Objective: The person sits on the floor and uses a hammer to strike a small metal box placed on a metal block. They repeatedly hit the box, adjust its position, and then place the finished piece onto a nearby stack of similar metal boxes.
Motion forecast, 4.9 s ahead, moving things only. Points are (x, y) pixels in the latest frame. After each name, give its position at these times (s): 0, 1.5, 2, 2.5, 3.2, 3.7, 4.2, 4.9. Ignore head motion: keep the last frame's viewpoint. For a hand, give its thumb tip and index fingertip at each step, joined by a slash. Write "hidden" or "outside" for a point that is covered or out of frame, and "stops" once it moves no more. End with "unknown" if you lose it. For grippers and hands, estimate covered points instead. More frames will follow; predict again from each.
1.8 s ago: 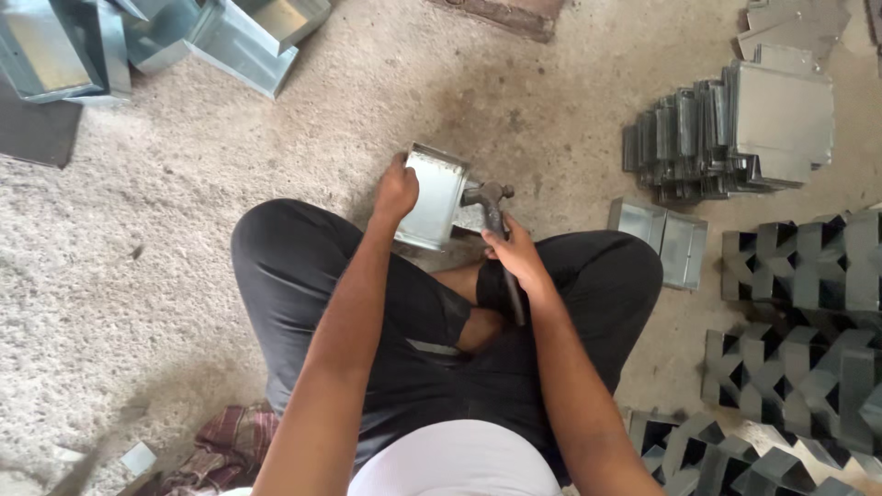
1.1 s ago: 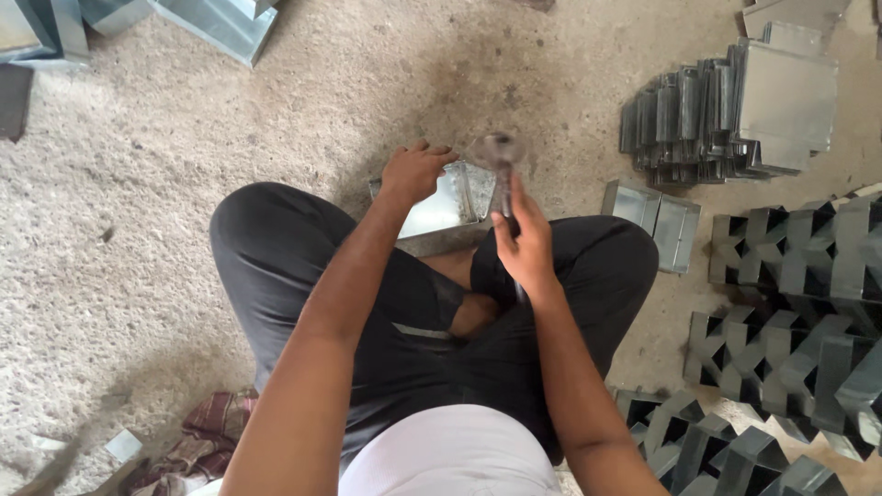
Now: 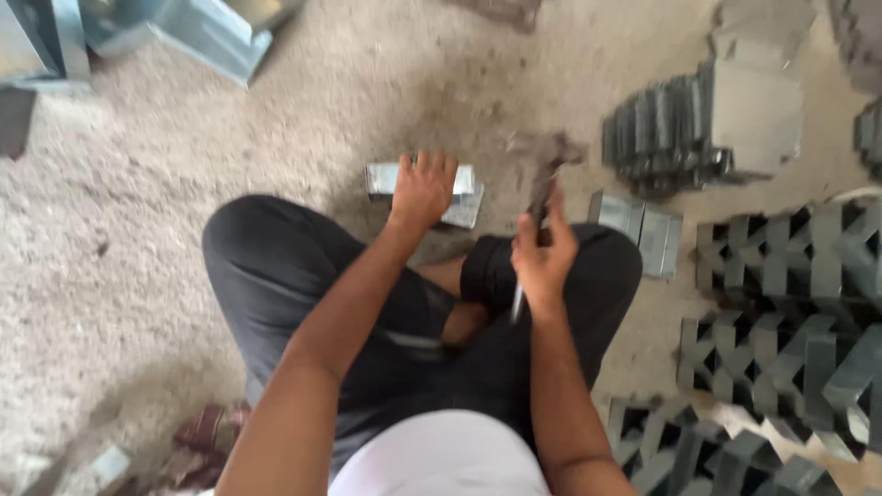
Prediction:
ball-peen hammer: (540, 200) (483, 188) (445, 194) (453, 202) (508, 224) (512, 218) (507, 215) (494, 215)
small open sheet-metal box: (420, 185) (468, 166) (468, 162) (467, 161) (455, 186) (439, 200) (434, 203) (412, 194)
left hand: (447, 170)/(446, 161) (435, 182)/(431, 165) (437, 180)/(434, 162) (440, 185)/(433, 165) (426, 177)/(418, 143) (412, 174)/(406, 152) (409, 175)/(406, 152) (441, 173)/(453, 150)
right hand: (522, 214)/(553, 182) (472, 211)/(497, 162) (446, 218)/(446, 168) (457, 228)/(459, 183) (496, 242)/(518, 203) (501, 228)/(521, 196) (498, 225)/(516, 197) (484, 222)/(502, 191)

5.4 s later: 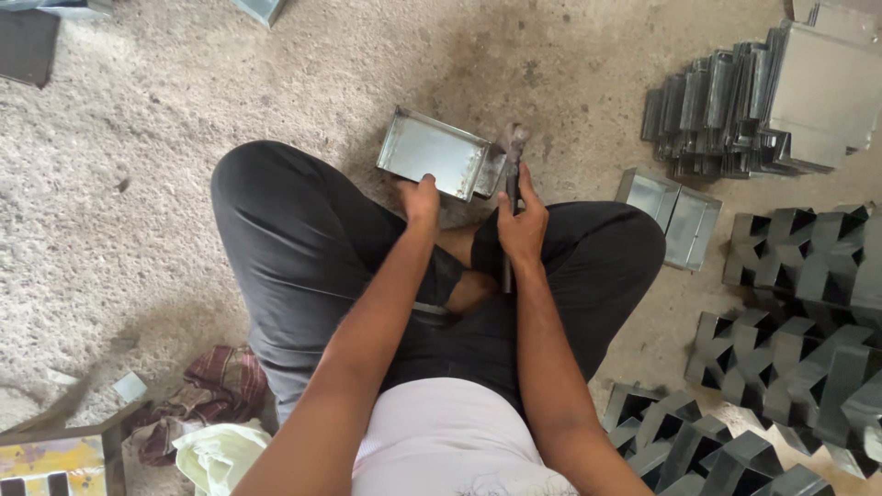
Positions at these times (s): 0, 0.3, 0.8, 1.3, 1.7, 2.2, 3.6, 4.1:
ball-peen hammer: (513, 182) (513, 182) (480, 180) (478, 178) (474, 161) (515, 203) (512, 200) (523, 207)
small open sheet-metal box: (433, 154) (430, 103) (462, 120) (457, 123) (455, 108) (423, 118) (437, 118) (442, 151)
left hand: (427, 177)/(400, 176) (410, 143)/(384, 104) (425, 141)/(420, 108) (424, 136)/(414, 104) (426, 140)/(416, 106) (395, 123)/(379, 98) (470, 155)/(456, 149) (480, 125)/(457, 137)
right hand: (501, 192)/(523, 160) (502, 198)/(523, 167) (476, 195)/(488, 158) (474, 182)/(485, 144) (476, 196)/(486, 154) (503, 213)/(523, 185) (498, 213)/(519, 183) (512, 227)/(534, 197)

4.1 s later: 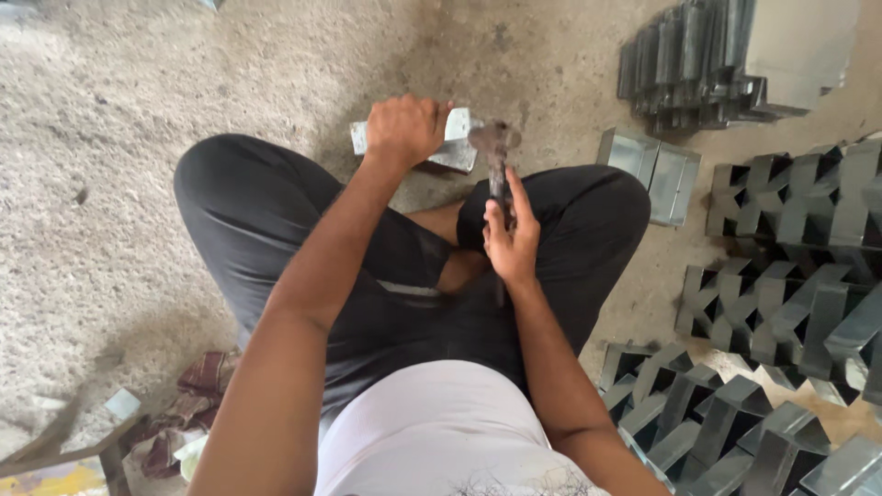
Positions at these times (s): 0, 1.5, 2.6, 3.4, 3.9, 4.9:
ball-peen hammer: (499, 185) (459, 166) (490, 175) (489, 174) (488, 171) (487, 160)
small open sheet-metal box: (411, 134) (448, 99) (407, 131) (396, 138) (414, 166) (418, 175)
left hand: (447, 103)/(426, 117) (411, 100)/(418, 115) (358, 74)/(376, 31) (428, 145)/(443, 121) (413, 129)/(434, 111) (414, 129)/(441, 111)
right hand: (490, 206)/(509, 173) (454, 191)/(463, 141) (481, 186)/(498, 156) (479, 184)/(499, 156) (479, 184)/(497, 150) (481, 165)/(486, 129)

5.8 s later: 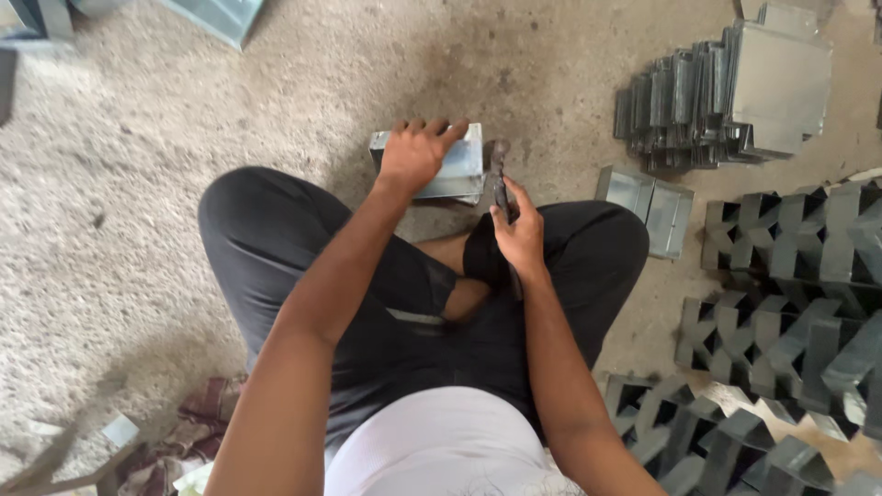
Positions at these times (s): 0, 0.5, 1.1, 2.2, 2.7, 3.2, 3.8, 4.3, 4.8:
ball-peen hammer: (500, 196) (511, 191) (520, 199) (517, 166) (520, 171) (523, 180) (517, 217) (461, 170) (464, 169)
small open sheet-metal box: (430, 161) (430, 153) (428, 148) (428, 150) (427, 149) (428, 158) (465, 133) (483, 141) (478, 137)
left hand: (438, 142)/(461, 122) (451, 146)/(453, 133) (449, 141)/(451, 135) (454, 141)/(456, 133) (453, 143)/(453, 136) (449, 142)/(450, 135) (433, 147)/(436, 121) (456, 158)/(450, 133) (453, 161)/(445, 133)
right hand: (493, 208)/(507, 177) (500, 203)/(519, 173) (509, 220)/(533, 188) (508, 179)/(522, 147) (516, 188)/(533, 155) (510, 192)/(529, 162) (503, 238)/(527, 202) (456, 199)/(463, 154) (466, 197)/(476, 152)

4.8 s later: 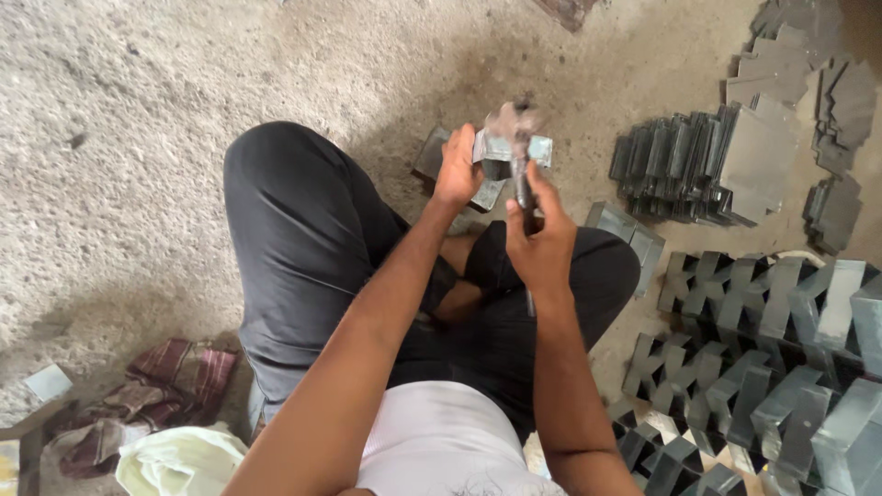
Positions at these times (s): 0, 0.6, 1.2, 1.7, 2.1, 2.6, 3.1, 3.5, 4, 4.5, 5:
ball-peen hammer: (521, 176) (521, 194) (540, 205) (610, 216) (624, 186) (587, 182) (516, 211) (516, 209) (554, 179) (530, 194) (516, 207)
small open sheet-metal box: (513, 153) (506, 153) (495, 165) (481, 163) (474, 155) (467, 153) (427, 161) (425, 165) (428, 179) (431, 175) (415, 149)
left hand: (474, 171)/(475, 143) (470, 170)/(472, 144) (463, 167)/(456, 130) (446, 163)/(456, 128) (439, 162)/(457, 135) (437, 160)/(453, 140) (403, 152)/(403, 120) (402, 152)/(401, 120) (404, 165)/(411, 128) (408, 165)/(411, 134) (424, 134)/(427, 115)
right hand: (515, 203)/(537, 163) (510, 221)/(529, 187) (519, 216)/(541, 184) (577, 229)/(605, 200) (579, 197)/(610, 171) (549, 199)/(575, 164) (495, 223)/(507, 202) (495, 220)/(512, 196) (522, 198)/(545, 171) (508, 207)/(520, 178) (496, 216)/(511, 194)

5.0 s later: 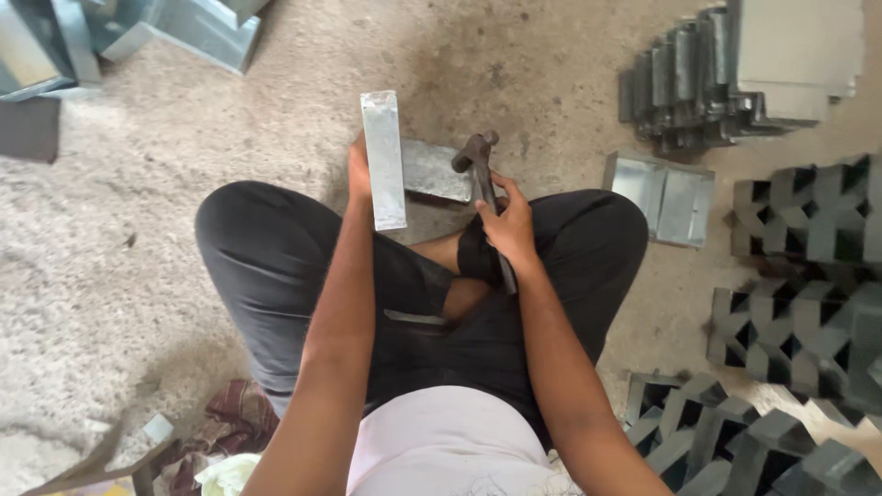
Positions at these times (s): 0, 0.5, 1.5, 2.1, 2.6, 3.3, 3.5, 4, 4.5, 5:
ball-peen hammer: (485, 190) (488, 199) (492, 217) (492, 221) (492, 221) (492, 221) (492, 221) (492, 221) (493, 213) (474, 187)
small open sheet-metal box: (634, 185) (634, 185) (634, 185) (634, 185) (618, 268) (762, 192) (626, 130) (431, 156) (422, 175) (421, 200)
left hand: (388, 142)/(387, 123) (397, 159)/(384, 131) (141, 7)/outside (366, 176)/(370, 163) (369, 177)/(372, 164) (391, 175)/(395, 161) (399, 161)/(403, 160) (403, 157)/(399, 134) (403, 149)/(416, 124) (422, 165)/(448, 146)
right hand: (480, 203)/(492, 175) (479, 205)/(488, 185) (474, 212)/(493, 196) (612, 232)/(640, 210) (573, 283)/(575, 281) (709, 220)/(719, 207) (613, 172)/(617, 156) (458, 192)/(463, 166) (480, 210)/(504, 179) (469, 207)/(479, 167)

